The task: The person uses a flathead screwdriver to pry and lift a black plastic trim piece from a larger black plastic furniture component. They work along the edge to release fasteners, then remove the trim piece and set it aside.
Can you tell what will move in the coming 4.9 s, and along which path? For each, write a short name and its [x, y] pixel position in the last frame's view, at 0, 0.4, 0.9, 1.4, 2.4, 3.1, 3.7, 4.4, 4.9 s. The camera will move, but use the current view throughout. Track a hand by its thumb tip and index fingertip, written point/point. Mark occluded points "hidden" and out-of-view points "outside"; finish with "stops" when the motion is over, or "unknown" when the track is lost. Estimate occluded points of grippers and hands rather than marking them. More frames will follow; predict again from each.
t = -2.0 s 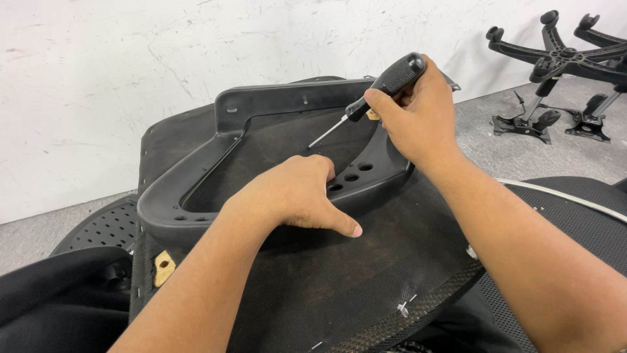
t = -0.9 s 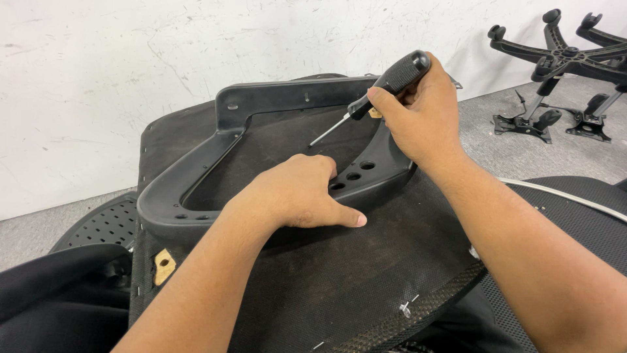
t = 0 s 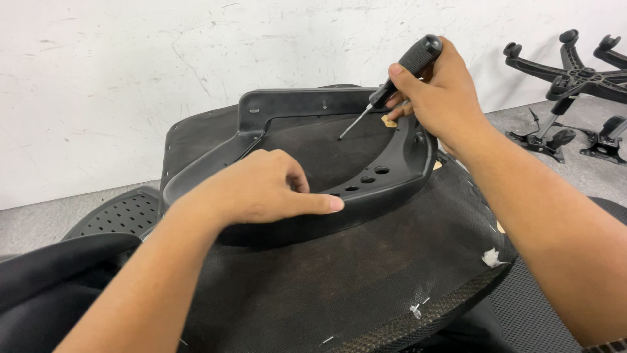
black-handled screwdriver: [392, 85] [393, 86] [386, 92] [352, 85] [341, 81] [338, 84] [311, 73] [316, 77] [315, 80]
black plastic loop armrest: [351, 198] [332, 206] [329, 205] [360, 231] [364, 263] stops
left hand: [339, 211]/[296, 203] [314, 218]/[278, 200] [238, 173]/[237, 161] [270, 188]/[261, 170] [289, 203]/[268, 160] [303, 180]/[297, 153] [299, 177]/[297, 157] [303, 178]/[297, 156] [318, 179]/[296, 158]
right hand: [395, 66]/[411, 55] [397, 54]/[406, 55] [390, 59]/[399, 65] [357, 53]/[365, 56] [338, 43]/[351, 46] [338, 46]/[348, 30] [301, 41]/[303, 2] [309, 32]/[314, 2] [305, 39]/[312, 6]

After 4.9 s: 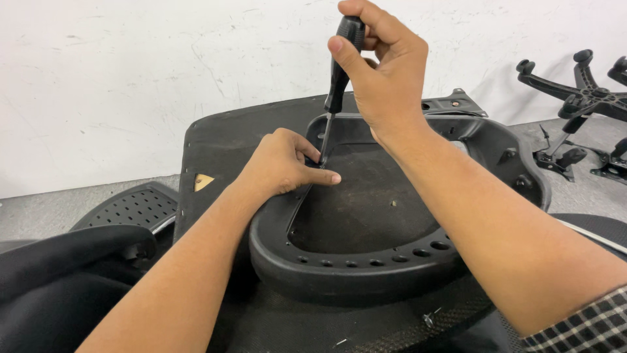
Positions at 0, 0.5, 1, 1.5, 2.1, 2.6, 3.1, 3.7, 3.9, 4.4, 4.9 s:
right hand: [332, 46]/[340, 14] [332, 47]/[341, 43] [340, 38]/[335, 15] [341, 43]/[343, 12] [334, 47]/[341, 25] [335, 54]/[349, 25] [354, 48]/[351, 35] [355, 44]/[345, 38] [339, 46]/[343, 37] [354, 38]/[345, 39] [347, 39]/[336, 40]

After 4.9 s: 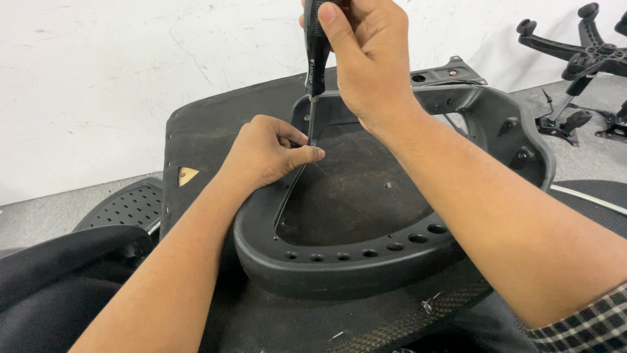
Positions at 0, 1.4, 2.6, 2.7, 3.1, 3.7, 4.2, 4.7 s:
right hand: [322, 9]/[311, 11] [314, 23]/[323, 12] [325, 10]/outside [336, 12]/[323, 5] [322, 15]/[325, 10] [322, 9]/outside [320, 12]/[324, 8] [324, 5]/[321, 5]

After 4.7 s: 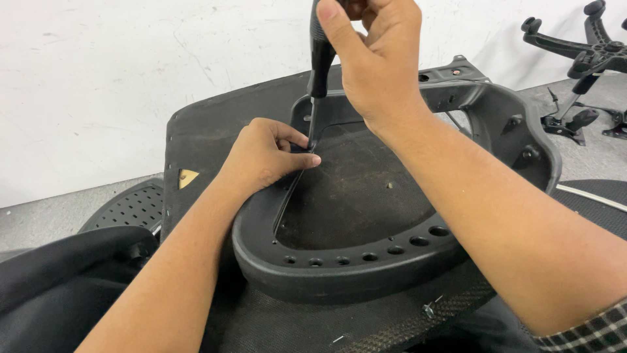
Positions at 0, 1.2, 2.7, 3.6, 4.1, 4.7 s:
black-handled screwdriver: [321, 65] [324, 65] [335, 60] [330, 62] stops
left hand: [313, 166]/[302, 148] [313, 158]/[283, 139] [303, 151]/[303, 144] [291, 144]/[301, 149] stops
right hand: [321, 5]/[319, 6] [328, 15]/[327, 10] [345, 11]/[347, 2] [337, 15]/[346, 7] [333, 13]/[344, 2] [344, 2]/[341, 1]

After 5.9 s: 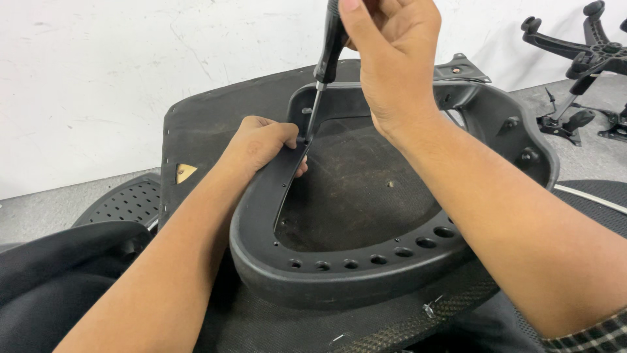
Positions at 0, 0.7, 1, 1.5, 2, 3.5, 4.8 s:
black-handled screwdriver: [331, 53] [334, 57] [334, 54] [335, 51] [340, 51] [342, 56] [341, 62]
right hand: outside outside/[349, 6] outside/[344, 3] [354, 8]/outside [314, 36]/outside [334, 29]/[349, 11] [329, 34]/[343, 15]

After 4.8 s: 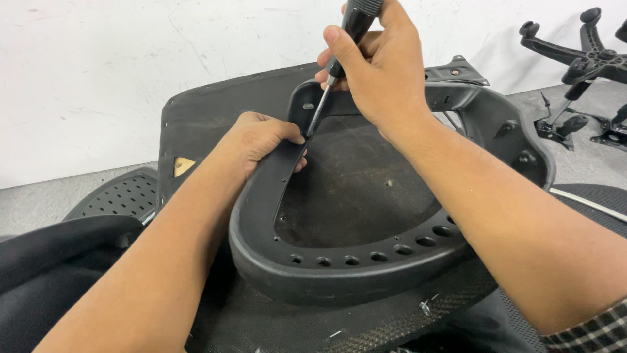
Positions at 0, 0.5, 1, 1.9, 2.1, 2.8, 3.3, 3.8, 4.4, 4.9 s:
black-handled screwdriver: [342, 57] [345, 41] [337, 48] [337, 50] [336, 51] [340, 45] [342, 41] [335, 45] [342, 48] [348, 50]
left hand: [299, 137]/[298, 139] [302, 140]/[302, 140] [314, 147]/[303, 145] [305, 153]/[304, 139] stops
right hand: [331, 28]/[346, 9] [330, 31]/outside [336, 19]/outside [338, 17]/outside [337, 26]/outside [356, 2]/outside [363, 2]/outside outside outside [361, 6]/outside

